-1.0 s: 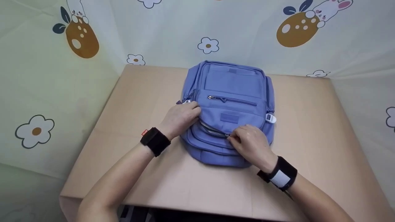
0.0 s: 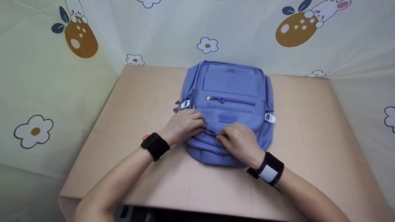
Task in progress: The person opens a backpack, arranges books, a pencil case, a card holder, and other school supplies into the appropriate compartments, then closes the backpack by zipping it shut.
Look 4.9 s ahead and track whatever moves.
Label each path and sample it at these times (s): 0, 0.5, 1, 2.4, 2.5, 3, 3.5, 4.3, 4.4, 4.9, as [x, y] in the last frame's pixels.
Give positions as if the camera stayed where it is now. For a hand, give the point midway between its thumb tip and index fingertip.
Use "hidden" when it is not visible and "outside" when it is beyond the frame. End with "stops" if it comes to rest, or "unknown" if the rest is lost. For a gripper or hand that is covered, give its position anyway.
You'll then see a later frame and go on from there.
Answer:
left hand: [203, 130] [202, 130] [203, 130] [191, 123] [191, 121] [192, 121] [192, 121] [189, 105] stops
right hand: [216, 139] [214, 134] [234, 137] [235, 136] [235, 136] [223, 133] [211, 131] [210, 132] [210, 132] [202, 124]

